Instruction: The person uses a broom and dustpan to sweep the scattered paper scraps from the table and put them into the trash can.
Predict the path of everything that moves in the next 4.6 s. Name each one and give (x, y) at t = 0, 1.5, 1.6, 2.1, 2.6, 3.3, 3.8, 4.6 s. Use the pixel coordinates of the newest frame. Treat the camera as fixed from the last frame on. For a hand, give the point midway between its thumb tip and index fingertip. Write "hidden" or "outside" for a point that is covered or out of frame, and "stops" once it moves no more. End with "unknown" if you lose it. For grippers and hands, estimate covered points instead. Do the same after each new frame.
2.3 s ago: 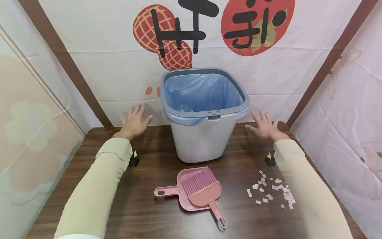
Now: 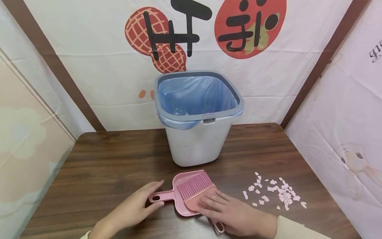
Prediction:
small pink hand broom: (199, 195) (198, 192) (198, 193) (197, 190) (196, 188) (203, 180) (217, 172) (240, 174)
right hand: (201, 215) (197, 220) (198, 220) (195, 210) (197, 203) (208, 183) (225, 170) (243, 164)

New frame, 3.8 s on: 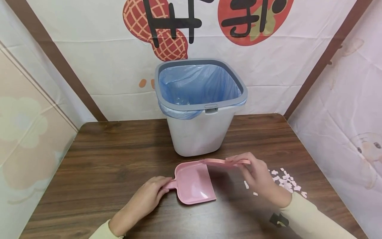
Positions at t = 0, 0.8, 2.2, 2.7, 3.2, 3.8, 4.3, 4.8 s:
small pink hand broom: (218, 164) (242, 165) (257, 190) (250, 178) (250, 150) (260, 153) (256, 160) (260, 159)
right hand: (226, 162) (245, 156) (248, 170) (243, 160) (251, 145) (254, 145) (250, 151) (258, 151)

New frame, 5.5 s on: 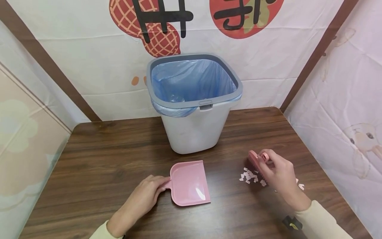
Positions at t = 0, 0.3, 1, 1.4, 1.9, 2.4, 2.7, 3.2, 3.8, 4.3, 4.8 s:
small pink hand broom: (257, 163) (251, 166) (242, 153) (243, 163) (251, 171) (251, 184) (246, 175) (243, 157) (247, 162) (256, 169) (251, 170)
bunch of paper scraps: (250, 177) (246, 178) (241, 179) (241, 179) (242, 184) (237, 178) stops
right hand: (253, 157) (247, 157) (240, 150) (241, 156) (247, 160) (242, 166) (240, 161) (244, 153) (244, 154) (251, 158) (245, 161)

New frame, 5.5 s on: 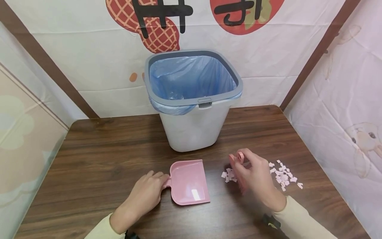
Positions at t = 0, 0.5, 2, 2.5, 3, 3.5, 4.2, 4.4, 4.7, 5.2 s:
small pink hand broom: (236, 170) (229, 171) (208, 171) (210, 168) (218, 168) (208, 172) (208, 168) (209, 169) (210, 169) (214, 166)
bunch of paper scraps: (229, 175) (222, 176) (202, 181) (196, 180) stops
right hand: (229, 159) (220, 159) (199, 159) (204, 153) (210, 155) (203, 158) (202, 155) (201, 155) (202, 156) (207, 152)

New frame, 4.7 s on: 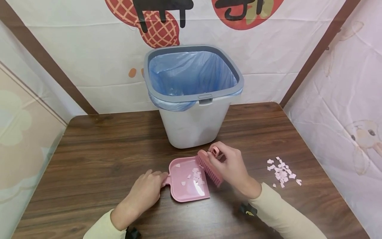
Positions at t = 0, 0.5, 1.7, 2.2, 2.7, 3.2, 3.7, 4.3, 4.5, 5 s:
pink dustpan: (185, 179) (185, 179) (185, 179) (185, 179) (184, 179) (184, 179) (180, 182) (154, 172) (143, 165) (122, 148)
small pink hand broom: (210, 166) (214, 163) (238, 162) (258, 163) (270, 165) stops
bunch of paper scraps: (196, 177) (196, 177) (196, 177) (196, 177) (196, 177) (196, 177) (191, 180) (168, 168) (157, 160) (137, 142)
left hand: (157, 180) (156, 181) (158, 180) (158, 179) (158, 178) (157, 179) (153, 182) (125, 175) (112, 170) (89, 156)
right hand: (202, 153) (207, 149) (236, 146) (260, 146) (272, 149) stops

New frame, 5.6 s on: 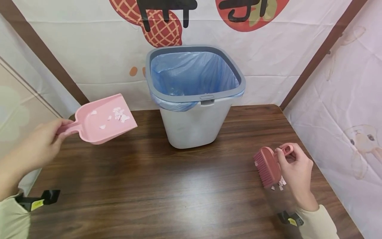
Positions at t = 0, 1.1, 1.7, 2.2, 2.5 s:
pink dustpan: (103, 121) (93, 59) (128, 42) (151, 41) (162, 42)
bunch of paper scraps: (119, 115) (115, 57) (147, 44) (168, 47) (179, 56)
left hand: (65, 130) (41, 61) (85, 40) (111, 36) (121, 33)

